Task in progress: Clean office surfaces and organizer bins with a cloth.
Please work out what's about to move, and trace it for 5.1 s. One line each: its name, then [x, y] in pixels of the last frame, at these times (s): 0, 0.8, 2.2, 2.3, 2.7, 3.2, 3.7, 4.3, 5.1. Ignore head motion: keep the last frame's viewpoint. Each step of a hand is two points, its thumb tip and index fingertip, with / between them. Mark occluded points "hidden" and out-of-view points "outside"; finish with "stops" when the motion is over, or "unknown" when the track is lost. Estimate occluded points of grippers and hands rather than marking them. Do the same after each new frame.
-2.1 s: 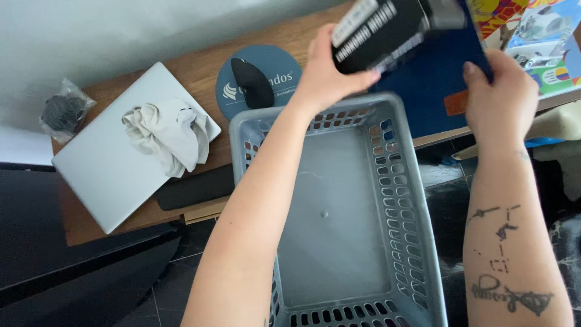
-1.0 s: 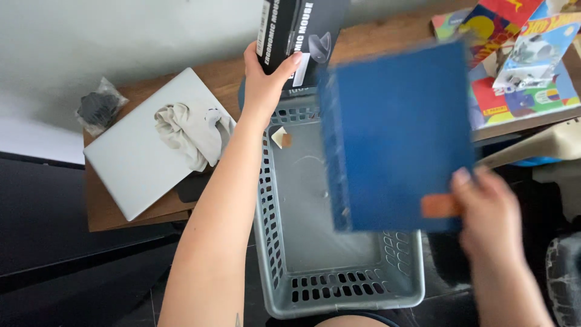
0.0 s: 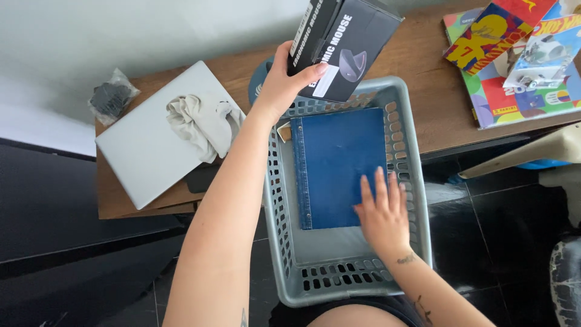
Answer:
black ergonomic mouse box: [345, 47] [356, 61] [350, 136] [349, 136] [270, 314] stops
blue notebook: [340, 169] [338, 175] [328, 194] stops
gray plastic basket: [345, 193] [345, 193] [343, 214] [341, 213] [333, 209] [316, 206] [298, 222] [255, 269] outside
left hand: [322, 68]/[301, 42] [324, 81]/[312, 61] [340, 159]/[322, 120] [342, 164]/[321, 119] [280, 164]/[246, 132] [260, 169]/[248, 142] [248, 181]/[235, 155] [237, 217]/[224, 200] [210, 305]/[201, 299]
right hand: [352, 209]/[365, 174] [349, 239]/[336, 191] [394, 177]/[407, 134] [392, 175]/[404, 132] [389, 173]/[404, 133] [389, 170]/[407, 130] [382, 175]/[381, 160] [370, 234]/[363, 195] [339, 271]/[335, 239]

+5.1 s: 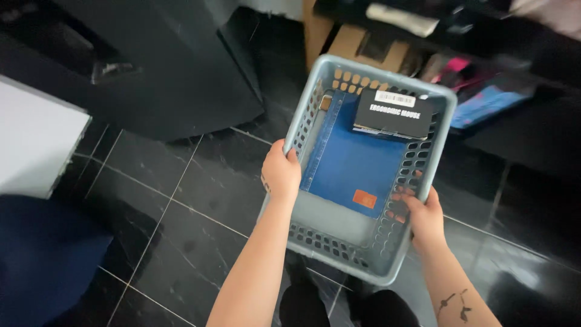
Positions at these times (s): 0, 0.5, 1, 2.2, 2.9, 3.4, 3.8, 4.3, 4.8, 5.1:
gray plastic basket: [359, 168] [354, 188] [361, 201] [386, 217] stops
cardboard laptop box: [368, 50] [368, 50] [368, 50] [368, 50] [442, 41] [429, 49] [410, 90] [366, 148] [362, 179] [364, 187]
left hand: [292, 150]/[287, 142] [299, 161]/[293, 152] [308, 178]/[298, 164] [364, 185]/[349, 168] [418, 53]/[383, 92] [402, 77]/[381, 92] [362, 139]/[356, 136] [300, 212]/[302, 200] [287, 207]/[239, 198] [350, 191]/[320, 158]
right hand: [403, 198]/[414, 175] [411, 205]/[415, 198] [403, 213]/[415, 206] [420, 222]/[419, 213] [449, 219]/[436, 214] [453, 193]/[440, 186] [493, 167]/[464, 162] [440, 178]/[414, 171] [406, 202]/[402, 188] [411, 207]/[410, 196]

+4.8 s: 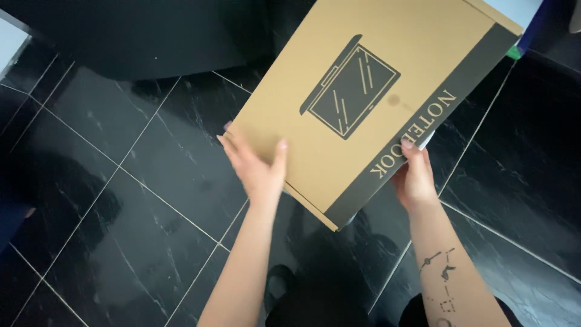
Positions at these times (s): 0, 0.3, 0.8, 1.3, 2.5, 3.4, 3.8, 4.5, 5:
cardboard laptop box: [368, 104] [366, 115] [350, 137] [332, 126] [384, 32] stops
small whiteboard: [519, 20] [519, 20] [519, 20] [519, 20] [494, 3] [444, 65] [417, 92] [349, 133] [340, 129]
left hand: [282, 140]/[232, 127] [350, 126]/[322, 88] [393, 140]/[375, 109] [394, 146]/[370, 111] [501, 52]/[519, 27] [444, 147]/[442, 123] [371, 52]/[341, 37] [300, 102]/[280, 105] [299, 111]/[277, 111]
right hand: [407, 142]/[403, 131] [411, 149]/[411, 141] [400, 156]/[397, 156] [398, 150]/[383, 149] [490, 159]/[479, 155] [511, 135]/[479, 130] [452, 157]/[430, 157] [389, 200]/[383, 197] [388, 198]/[393, 199]

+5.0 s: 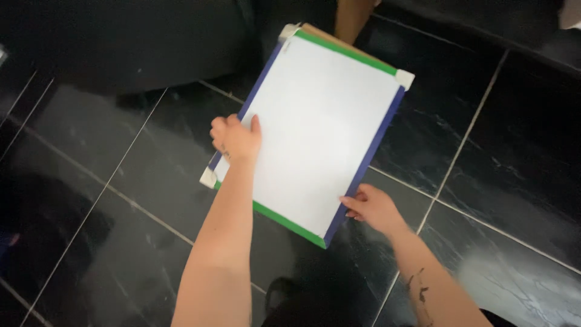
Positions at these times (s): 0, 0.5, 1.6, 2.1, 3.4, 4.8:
small whiteboard: [309, 132] [361, 69] stops
wooden holder with combs and brushes: outside outside outside outside outside [563, 185]
left hand: [255, 118]/[235, 119] [316, 100]/[296, 80] outside outside outside [509, 193]/[517, 171]
right hand: [341, 199]/[349, 199] [384, 188]/[387, 182] outside outside outside outside

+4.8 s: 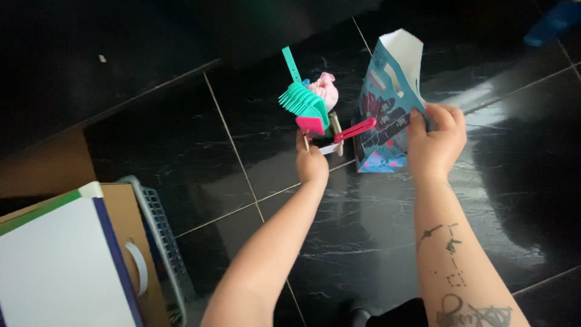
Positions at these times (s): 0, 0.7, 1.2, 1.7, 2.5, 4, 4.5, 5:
wooden holder with combs and brushes: [318, 118] [339, 131] [338, 128] [347, 122] [381, 106] stops
blue and pink patterned paper bag: [389, 109] [406, 107] [395, 109] [416, 93] stops
left hand: [312, 147]/[299, 127] [340, 156]/[323, 138] [345, 151]/[326, 138] [351, 155]/[335, 145] outside [221, 84]/[213, 77] outside [184, 31]/outside
right hand: [414, 113]/[423, 109] [413, 117]/[421, 112] [410, 120]/[416, 113] [400, 98]/[422, 77] [310, 151]/[314, 145] [198, 76]/outside [229, 67]/outside [303, 131]/[332, 60]

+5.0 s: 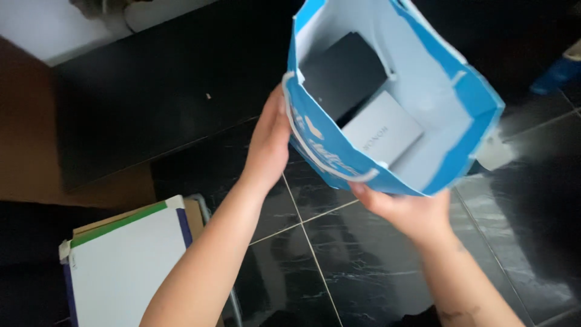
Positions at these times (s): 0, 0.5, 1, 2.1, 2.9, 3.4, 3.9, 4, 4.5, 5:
bright blue gift bag: [386, 100] outside outside [454, 201] [479, 291] stops
left hand: [283, 106]/[294, 78] [539, 89]/[545, 52] outside [435, 195]/[435, 165] [324, 127]/[317, 81] [80, 21]/outside outside outside outside unknown
right hand: [357, 186]/[386, 136] outside [580, 235]/outside [426, 223]/[476, 216] [304, 129]/[316, 98] [103, 6]/outside outside outside outside outside

